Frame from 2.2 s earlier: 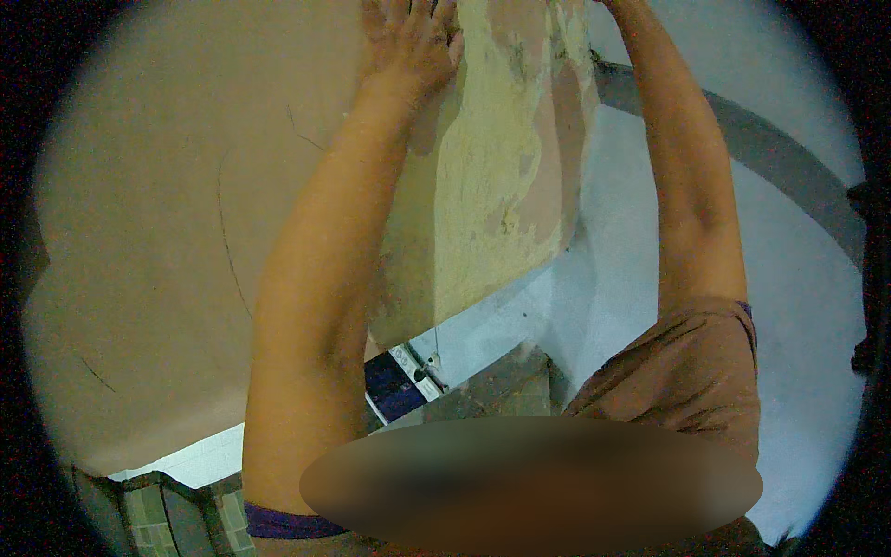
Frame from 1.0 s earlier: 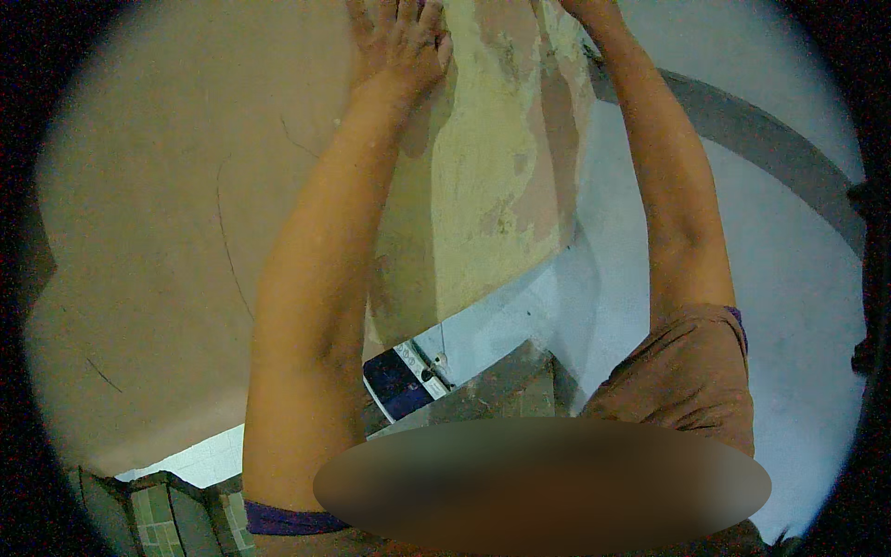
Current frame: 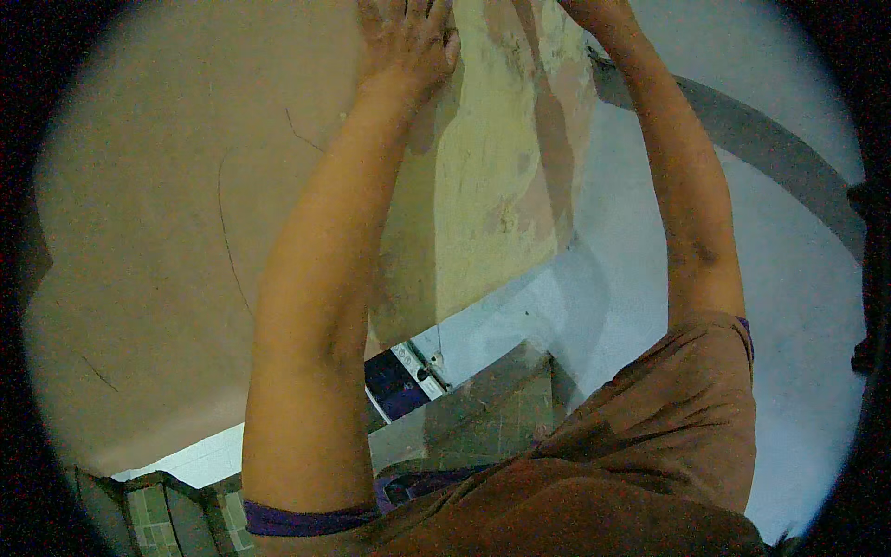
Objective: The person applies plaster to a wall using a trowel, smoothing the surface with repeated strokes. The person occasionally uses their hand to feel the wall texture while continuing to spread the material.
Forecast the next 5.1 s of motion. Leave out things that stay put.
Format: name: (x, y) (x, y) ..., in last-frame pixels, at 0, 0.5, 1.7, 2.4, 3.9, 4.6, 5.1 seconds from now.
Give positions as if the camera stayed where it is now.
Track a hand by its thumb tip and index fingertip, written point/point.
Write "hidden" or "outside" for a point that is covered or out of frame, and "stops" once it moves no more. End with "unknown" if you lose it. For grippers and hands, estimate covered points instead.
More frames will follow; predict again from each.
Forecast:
metal putty scraper: hidden hidden hidden (671, 301) outside (545, 247) (495, 264)
left hand: (446, 37)/outside (446, 29)/outside (441, 18)/outside (424, 13)/outside (418, 229)/(430, 160) (453, 273)/(457, 231) (480, 252)/(499, 264)
right hand: outside outside outside (655, 324)/(643, 342) outside (549, 275)/(556, 249) (496, 299)/(500, 282)

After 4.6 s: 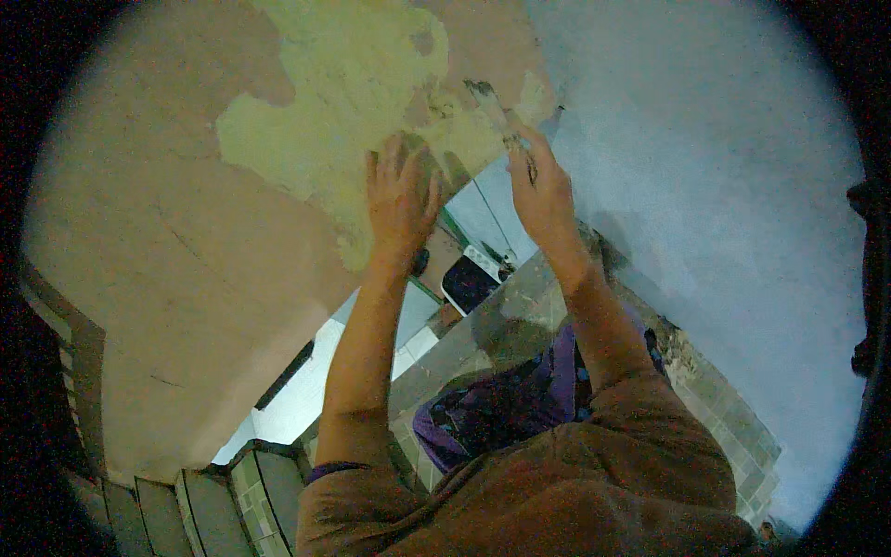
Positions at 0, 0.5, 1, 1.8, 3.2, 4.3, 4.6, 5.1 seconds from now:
metal putty scraper: (501, 123) (482, 152) (487, 140) (482, 138) (480, 135) (463, 135) stops
left hand: (434, 175)/(419, 140) (465, 146)/(491, 151) (476, 142)/(495, 158) (471, 141)/(484, 157) (474, 135)/(482, 155) (461, 134)/(472, 152) (455, 133)/(470, 151) (453, 137)/(464, 155)
right hand: (515, 147)/(516, 120) (490, 185)/(491, 168) (495, 182)/(494, 160) (490, 177)/(487, 157) (487, 178)/(486, 155) (472, 179)/(469, 155) stops

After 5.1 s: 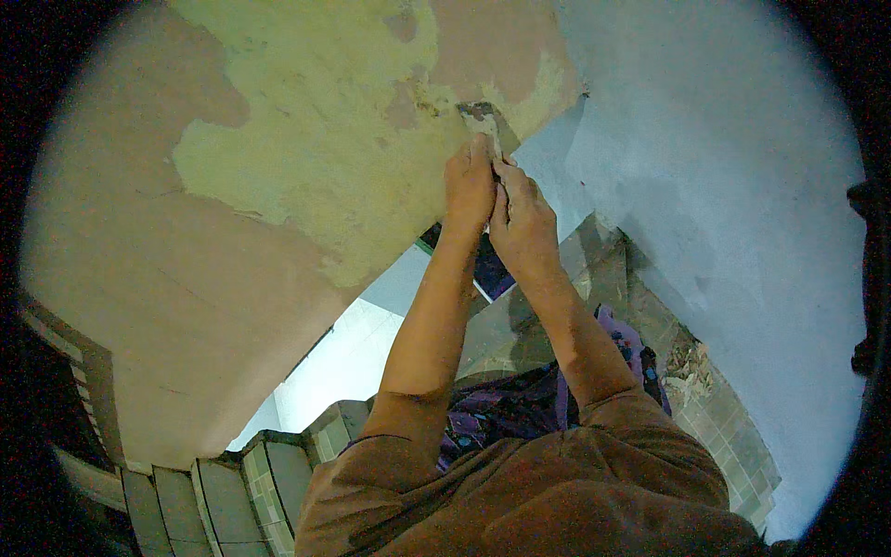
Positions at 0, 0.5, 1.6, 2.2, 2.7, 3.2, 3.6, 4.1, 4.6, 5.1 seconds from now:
metal putty scraper: (490, 139) (476, 148) (493, 136) (490, 143) (493, 144) (497, 146) (492, 150) (562, 145) (505, 189) (493, 212)
left hand: (479, 137)/(494, 157) (394, 116)/(367, 74) unknown
right hand: (497, 186)/(497, 161) (486, 187)/(482, 164) (497, 174)/(496, 147) (494, 178)/(494, 155) (503, 173)/(498, 158) (506, 174)/(500, 157) (508, 173)/(503, 158) (568, 180)/(579, 153) (511, 221)/(515, 194) (504, 241)/(506, 222)

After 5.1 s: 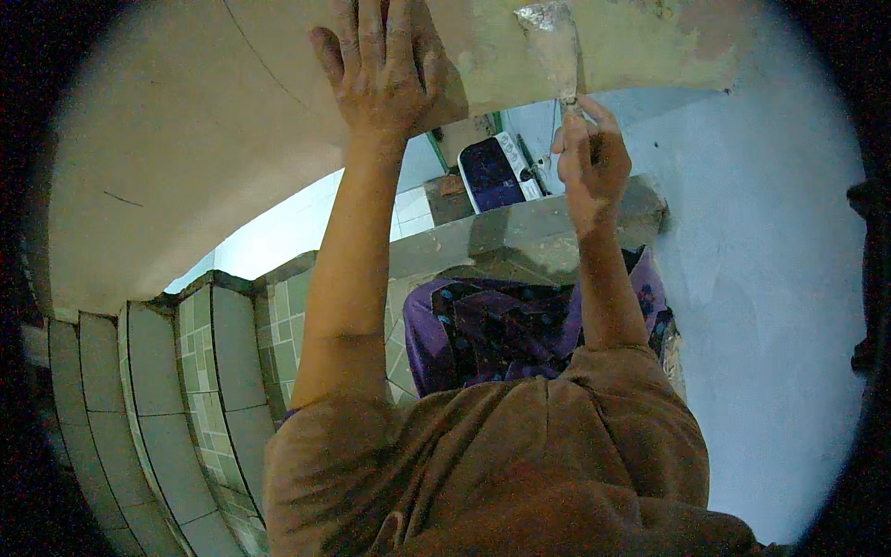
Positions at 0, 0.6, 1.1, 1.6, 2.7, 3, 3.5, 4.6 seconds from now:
metal putty scraper: (564, 81) (554, 110) (537, 127) (524, 118) (716, 167) (759, 200) (796, 258) (550, 139)
left hand: (412, 43)/outside (458, 43)/outside unknown
right hand: (564, 114)/(569, 100) (558, 149)/(555, 132) (534, 156)/(535, 143) (521, 157)/(526, 140) (696, 202)/(685, 169) (743, 234)/(734, 191) (771, 291)/(770, 237) (552, 201)/(567, 160)

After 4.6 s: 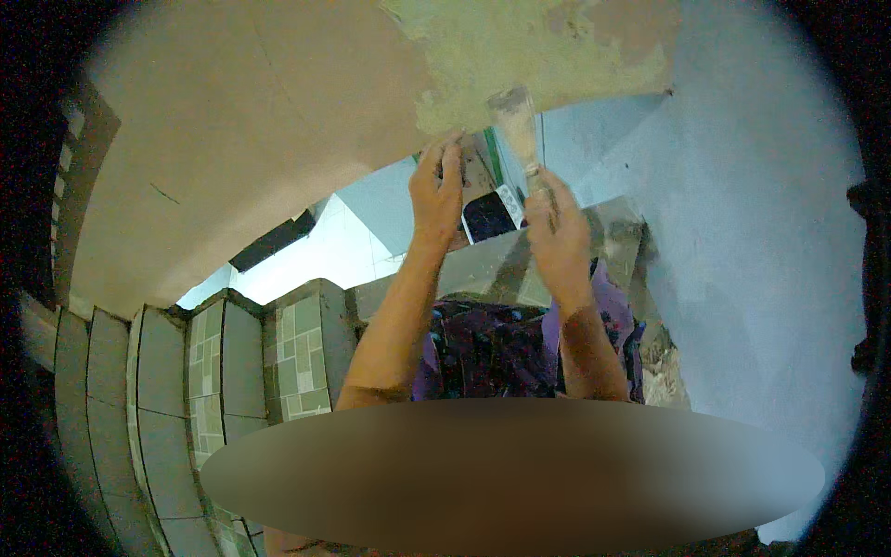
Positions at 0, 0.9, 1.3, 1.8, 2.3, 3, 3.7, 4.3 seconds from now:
metal putty scraper: (526, 153) (467, 153) (469, 149) (465, 145) (470, 147) (463, 152) stops
left hand: (453, 147)/(458, 136) (450, 134)/(468, 148) (450, 132)/(466, 146) (447, 126)/(469, 138) (450, 130)/(471, 141) (443, 130)/(466, 143) stops
right hand: (533, 198)/(542, 169) (477, 182)/(468, 169) (475, 184)/(469, 173) (473, 183)/(468, 165) (474, 187)/(468, 172) (469, 191)/(467, 171) stops

